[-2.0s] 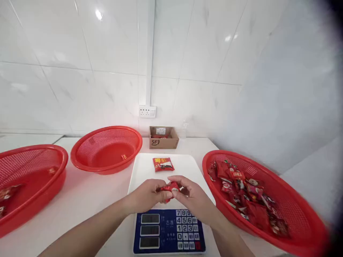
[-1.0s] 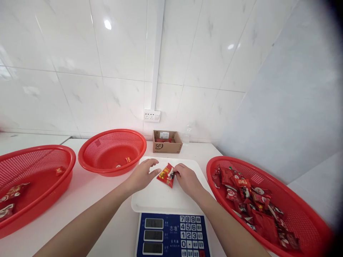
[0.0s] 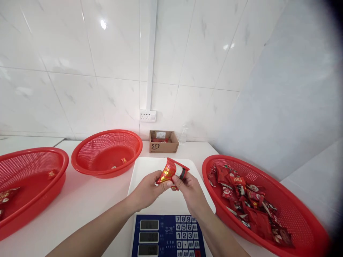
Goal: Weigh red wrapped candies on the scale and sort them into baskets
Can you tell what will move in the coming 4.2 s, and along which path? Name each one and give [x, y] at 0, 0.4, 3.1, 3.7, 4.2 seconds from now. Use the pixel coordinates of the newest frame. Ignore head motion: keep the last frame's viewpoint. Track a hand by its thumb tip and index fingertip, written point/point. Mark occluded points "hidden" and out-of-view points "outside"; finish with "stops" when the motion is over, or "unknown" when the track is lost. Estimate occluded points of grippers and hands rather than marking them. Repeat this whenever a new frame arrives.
large red and yellow snack packet: [173, 172] [173, 176] [106, 165] stops
red candy packet with round patterns: hidden hidden hidden [223, 171] [237, 168]
right hand: [172, 174]/[170, 174] [177, 176]/[170, 180] [211, 177]/[212, 173] [221, 174]/[221, 171] [230, 166]/[230, 166]

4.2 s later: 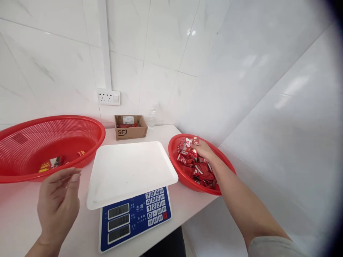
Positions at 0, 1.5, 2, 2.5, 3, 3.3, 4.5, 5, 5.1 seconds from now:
red candy packet with round patterns: [193, 143] [141, 157] [139, 157] [141, 154] [140, 155] [141, 154] [142, 155] [145, 154] [145, 154]
red candy packet with gold emblem: hidden [149, 174] [148, 173] [145, 169] [145, 168] [145, 167] [145, 166] [148, 165] [148, 165]
small white wrapped candy: hidden [127, 179] [128, 169] [132, 166] [129, 167] [132, 163] [132, 169] hidden hidden
left hand: [83, 173]/[78, 169] [133, 182]/[133, 156] [132, 173]/[132, 155] [133, 170]/[135, 154] [130, 170]/[133, 163] [136, 168]/[138, 157] [131, 174]/[134, 168] [147, 169]/[145, 151] [149, 168]/[146, 150]
right hand: [188, 142]/[188, 142] [145, 163]/[140, 151] [145, 171]/[142, 158] [142, 169]/[140, 157] [142, 170]/[140, 159] [141, 170]/[139, 157] [180, 172]/[178, 162] [176, 174]/[174, 164] [176, 174]/[174, 165]

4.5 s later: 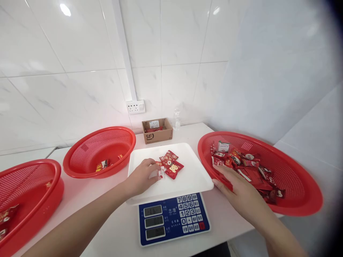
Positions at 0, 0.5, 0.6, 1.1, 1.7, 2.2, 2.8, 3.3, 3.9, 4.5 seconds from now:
left hand: [160, 176]/[163, 171] [175, 172]/[172, 154] [178, 172]/[173, 153] [183, 170]/[179, 157] [174, 175]/[170, 155] [171, 172]/[171, 154] [156, 160]/[157, 161] [160, 163]/[157, 159] [170, 167]/[167, 152] [177, 173]/[174, 156]
right hand: [215, 178]/[212, 166] [210, 179]/[207, 168] [210, 180]/[206, 169] [210, 180]/[207, 169] [178, 179]/[171, 170] [176, 173]/[172, 162] [171, 172]/[167, 162] [170, 172]/[168, 161] [167, 171]/[164, 160] [191, 171]/[188, 159]

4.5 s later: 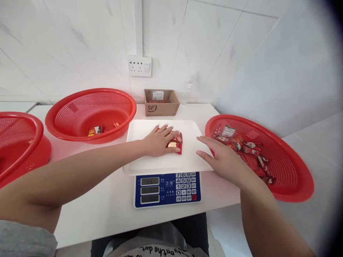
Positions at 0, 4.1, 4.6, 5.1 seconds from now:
round red plastic basket: [91, 115] [88, 120] [82, 115] [82, 113]
left hand: [180, 150]/[178, 131] [98, 143]/[104, 140] [96, 133]/[99, 131] [99, 136]/[99, 133]

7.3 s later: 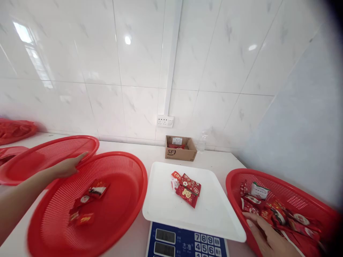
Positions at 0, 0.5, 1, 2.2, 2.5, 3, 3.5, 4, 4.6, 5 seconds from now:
small white wrapped candy: [175, 184] [175, 184] [175, 184] [175, 182] [177, 184] [185, 204] [187, 202] [186, 206] [182, 215] [171, 196]
round red plastic basket: [49, 158] [118, 149] [121, 155] [119, 159] stops
left hand: [75, 166]/[87, 153] [85, 162]/[99, 159] [129, 173]/[132, 170] [177, 186]/[180, 182] [181, 186]/[184, 177] [193, 200]/[189, 199] [184, 188]/[180, 203] [188, 196]/[180, 215] [193, 210]/[182, 224] [183, 195]/[177, 201]

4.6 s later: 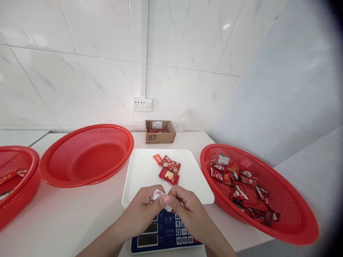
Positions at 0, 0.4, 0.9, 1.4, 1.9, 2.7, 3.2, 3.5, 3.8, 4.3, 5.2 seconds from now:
red candy packet with round patterns: [171, 165] [171, 165] [171, 165] [171, 165] [172, 164] [175, 171] [178, 176] [182, 172] [176, 163] [173, 160] [176, 165]
red candy packet with gold emblem: [169, 176] [169, 176] [168, 176] [162, 173] [161, 174] [160, 178] [160, 175] [160, 174] [161, 174] [162, 173] hidden
small white wrapped candy: [162, 199] [151, 182] [150, 167] hidden hidden hidden hidden hidden [151, 168] hidden hidden
small orange-red candy: [158, 158] [158, 158] [158, 158] [158, 158] [158, 158] [163, 166] [169, 170] [172, 175] [177, 187] [177, 184] [179, 180]
left hand: [171, 195]/[161, 209] [162, 181]/[156, 187] [149, 173]/[152, 167] [157, 172]/[160, 168] [156, 181]/[160, 173] [157, 181]/[159, 180] [163, 179]/[166, 169] [168, 182]/[172, 171] [169, 189]/[179, 179] [163, 178]/[163, 162] [181, 181]/[180, 164]
right hand: [166, 194]/[173, 208] [170, 186]/[167, 191] [174, 183]/[168, 175] [163, 183]/[161, 172] [176, 175]/[171, 165] [170, 173]/[162, 172] [181, 181]/[173, 166] [187, 176]/[176, 167] [178, 166]/[170, 158] [180, 184]/[171, 179] [188, 189]/[183, 177]

